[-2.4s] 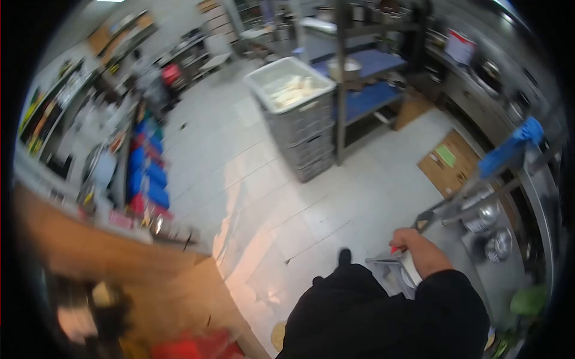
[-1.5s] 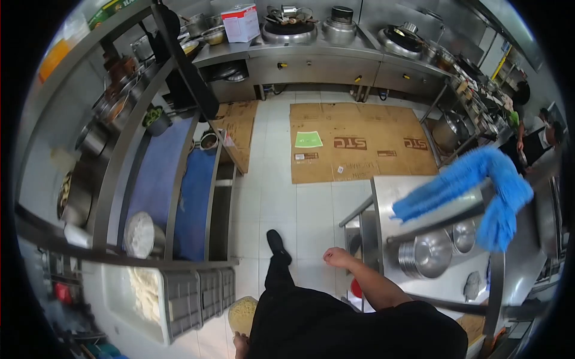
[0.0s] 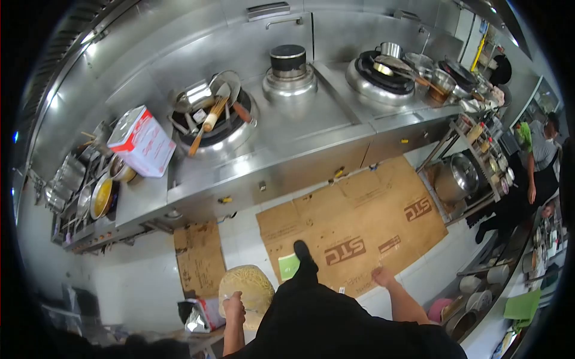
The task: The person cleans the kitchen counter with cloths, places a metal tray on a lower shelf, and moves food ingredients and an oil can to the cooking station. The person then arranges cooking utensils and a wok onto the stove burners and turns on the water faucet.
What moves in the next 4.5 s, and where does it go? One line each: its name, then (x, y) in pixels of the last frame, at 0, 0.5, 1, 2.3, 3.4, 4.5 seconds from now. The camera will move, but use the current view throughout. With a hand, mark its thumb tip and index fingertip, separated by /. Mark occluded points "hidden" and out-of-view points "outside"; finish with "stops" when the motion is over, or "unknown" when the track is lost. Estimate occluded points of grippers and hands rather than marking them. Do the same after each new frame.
clear plastic bag of noodles: (247, 294) (298, 145) (322, 114) stops
red and white soya oil can: (142, 142) (142, 142) (142, 142) (142, 142) (142, 139) (136, 174)
left hand: (239, 293)/(238, 299) (289, 109)/(288, 116) (335, 98)/(327, 96) (190, 132)/(188, 137) (122, 121)/(117, 119) (116, 145)/(110, 153)
right hand: (374, 276)/(375, 277) (372, 245)/(372, 249) (370, 188)/(370, 193) (230, 111)/(233, 117) (253, 104)/(254, 108) (274, 205)/(275, 208)

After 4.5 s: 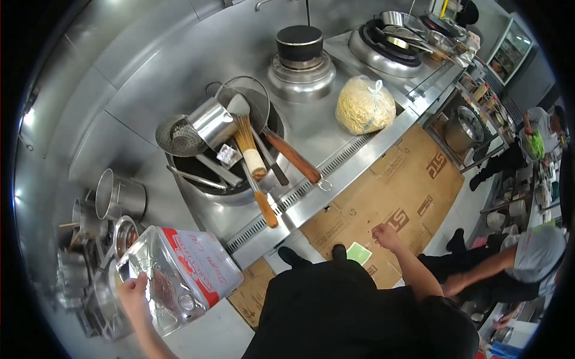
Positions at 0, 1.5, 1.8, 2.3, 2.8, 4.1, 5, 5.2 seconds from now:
red and white soya oil can: (180, 274) (359, 224) (378, 196) (382, 188) stops
steel bowl of brown oil: (127, 237) (127, 237) (127, 237) (127, 237) (127, 237) (127, 237) (136, 242) (140, 236)
left hand: (141, 273)/(142, 290) (373, 225)/(368, 227) (388, 202)/(385, 200) (398, 211)/(391, 209) (353, 240)/(348, 242) (167, 250)/(165, 252) (154, 250)/(157, 253) (157, 247)/(161, 248)
right hand: (375, 232)/(374, 233) (433, 257)/(431, 259) (432, 244)/(430, 246) (430, 252)/(428, 255) (422, 216)/(423, 218) (284, 157)/(280, 161) (282, 159)/(277, 166) (281, 159)/(276, 164)

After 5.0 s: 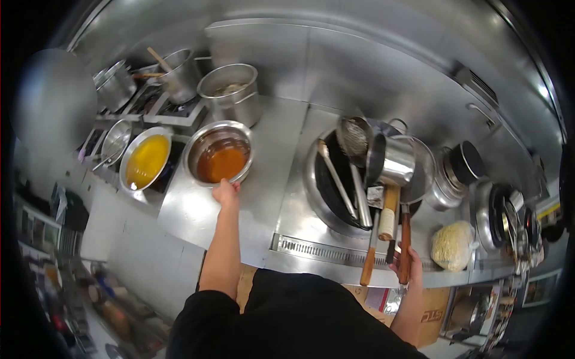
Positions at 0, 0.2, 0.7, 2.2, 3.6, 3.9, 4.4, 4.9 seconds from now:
steel bowl of brown oil: (219, 155) (232, 160) stops
wooden-handled mesh strainer with metal spatula: (411, 180) (411, 182) (414, 185) (417, 188) (438, 169) (442, 178) (444, 217) (436, 241)
bamboo wok brush: (389, 212) (389, 212) (389, 212) (389, 212) (415, 200) (416, 203) (415, 235) (408, 258)
small steel canister: (391, 161) (391, 161) (391, 161) (391, 161) (391, 161) (392, 162) (445, 166) (428, 146)
wooden-handled steel ladle: (373, 238) (373, 238) (373, 236) (379, 218) stops
left hand: (225, 179)/(223, 182) (236, 184)/(237, 188) (370, 244)/(368, 252) (370, 210)/(358, 188) (384, 244)/(381, 227) (395, 165)/(374, 149) (460, 177)/(456, 173) (439, 159)/(437, 158)
right hand: (411, 246)/(400, 243) (411, 246)/(400, 242) (404, 249)/(393, 249) (406, 240)/(389, 241) (417, 237)/(427, 221) (420, 240)/(427, 226) (422, 277)/(425, 263) (416, 296)/(413, 285)

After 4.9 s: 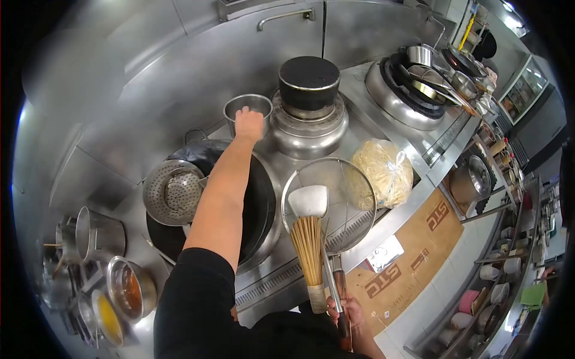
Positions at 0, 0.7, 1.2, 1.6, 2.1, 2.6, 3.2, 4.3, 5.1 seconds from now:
wooden-handled mesh strainer with metal spatula: (329, 214) (326, 207) (325, 188) (113, 212) (121, 295) (118, 289) (118, 289) (118, 289) (134, 319)
bamboo wok brush: (310, 258) (306, 240) (302, 240) (125, 290) (126, 324) (126, 317) (125, 320) (118, 336) (99, 334)
small steel canister: (248, 114) (235, 121) stops
perforated steel skimmer: (175, 193) (175, 193) (175, 193) (175, 193) (175, 193) (175, 193) (164, 205) (107, 294) (107, 300)
left hand: (257, 122)/(256, 122) (316, 251)/(301, 245) (315, 282)/(298, 261) (152, 317)/(138, 298) (138, 330)/(133, 329) (134, 322)/(130, 319) (131, 328)/(127, 322) (125, 341)/(122, 336) (112, 346)/(101, 337)
right hand: (344, 301)/(335, 287) (328, 281)/(327, 272) (327, 308)/(331, 289) (180, 349)/(170, 315) (150, 342)/(152, 340) (155, 326)/(150, 310) (181, 265)/(186, 262) (140, 325)/(132, 304) (141, 336)/(138, 306)

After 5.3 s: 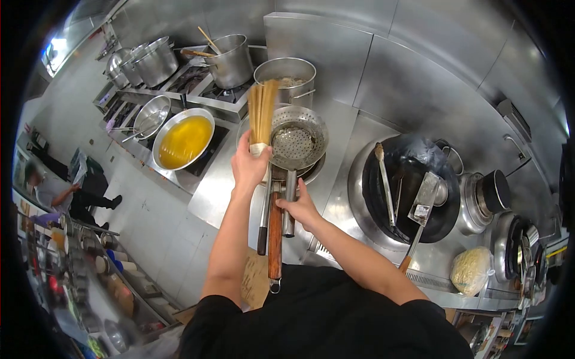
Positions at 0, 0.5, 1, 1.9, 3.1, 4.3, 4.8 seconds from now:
wooden-handled mesh strainer with metal spatula: (276, 180) (274, 208) stops
bamboo wok brush: (261, 126) (264, 131) (270, 138) (270, 138) (256, 133) (251, 128) (247, 124)
perforated steel skimmer: (296, 144) (309, 143) stops
steel tongs: (386, 184) (386, 184) (386, 184) (314, 122) (268, 137) (260, 149) (260, 149)
wooden-handled steel ladle: (423, 223) (423, 223) (422, 231) (410, 181) (288, 181) stops
rectangular metal grater: (424, 198) (424, 198) (424, 198) (424, 198) (424, 198) (284, 124) (271, 127)
left hand: (267, 151)/(249, 132) (272, 155)/(250, 140) (387, 201)/(371, 200) (317, 170)/(306, 170) (288, 173)/(264, 149) (260, 150)/(249, 145) (261, 143)/(248, 142)
right hand: (280, 202)/(304, 178) (336, 214)/(350, 193) (416, 246)/(410, 248) (401, 241)/(405, 232) (402, 184)/(413, 174) (291, 125)/(288, 131) (282, 137)/(289, 123)

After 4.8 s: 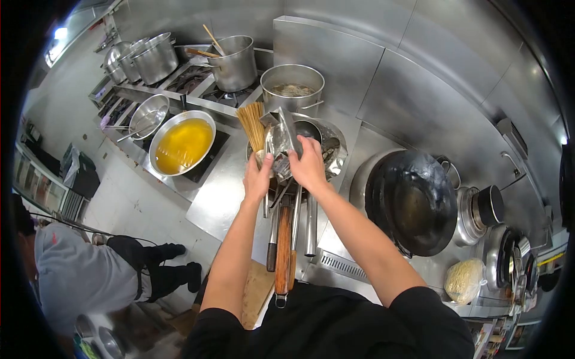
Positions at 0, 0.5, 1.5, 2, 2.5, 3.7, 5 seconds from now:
bamboo wok brush: (255, 135) (257, 132) (352, 174) (352, 174) (352, 174) hidden hidden
rectangular metal grater: (281, 139) (290, 147) (290, 147) (290, 147) (290, 147) hidden hidden
black wok: (411, 203) (411, 203) (454, 195) (454, 216) (423, 212) (434, 207) (434, 207)
black-bottomed steel pot: (487, 206) (487, 206) (487, 206) (487, 206) (487, 206) (483, 206) (499, 191)
left hand: (271, 157)/(255, 153) (271, 154)/(256, 145) (399, 281)/(405, 260) (396, 299)/(400, 282) (392, 303)/(396, 288) (470, 236)/(467, 230) (474, 226)/(466, 212)
right hand: (294, 152)/(302, 138) (393, 232)/(399, 222) (477, 246)/(472, 255) (466, 252)/(462, 261) (421, 262)/(421, 265) (490, 227)/(485, 231) (514, 204)/(511, 205)

